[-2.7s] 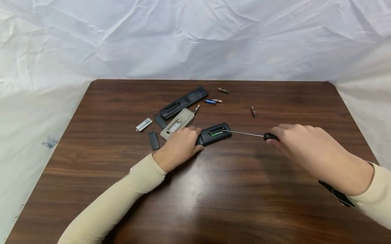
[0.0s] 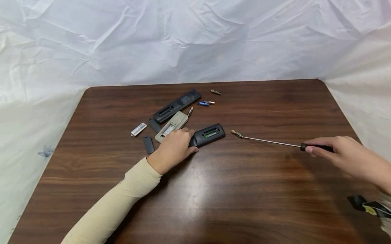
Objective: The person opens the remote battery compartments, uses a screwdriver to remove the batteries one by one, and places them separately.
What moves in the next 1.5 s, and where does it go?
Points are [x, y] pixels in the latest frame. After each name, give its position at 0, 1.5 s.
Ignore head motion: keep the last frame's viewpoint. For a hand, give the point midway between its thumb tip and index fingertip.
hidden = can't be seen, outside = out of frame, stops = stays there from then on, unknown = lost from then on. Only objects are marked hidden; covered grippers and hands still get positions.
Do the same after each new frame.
screwdriver with black and yellow handle: [299, 146] [280, 133]
right hand: [310, 147] [290, 134]

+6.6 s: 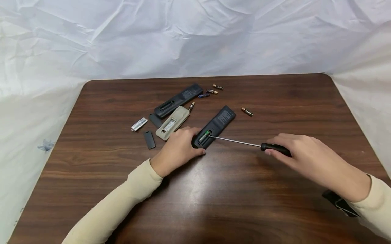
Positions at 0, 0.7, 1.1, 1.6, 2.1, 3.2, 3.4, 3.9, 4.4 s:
screwdriver with black and yellow handle: hidden [248, 154] [250, 153] [246, 156] [247, 158] [250, 151] [249, 148] [248, 143] [247, 143]

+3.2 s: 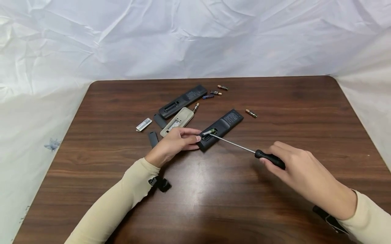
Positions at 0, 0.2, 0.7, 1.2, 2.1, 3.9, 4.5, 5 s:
black remote control: [220, 129] [220, 129] [219, 128] [220, 128] [220, 128] [214, 131] [213, 130] [207, 133]
screwdriver with black and yellow handle: [255, 152] [254, 149] [253, 144] [252, 145] [264, 134] [293, 121] [295, 125] [295, 125]
green battery: [209, 133] [209, 133] [209, 132] [209, 132] [196, 114] stops
left hand: [202, 136] [202, 136] [200, 135] [201, 135] [201, 136] [194, 140] [198, 143] [191, 149]
right hand: [265, 161] [265, 157] [264, 150] [263, 150] [276, 140] [301, 117] [232, 123] [218, 124]

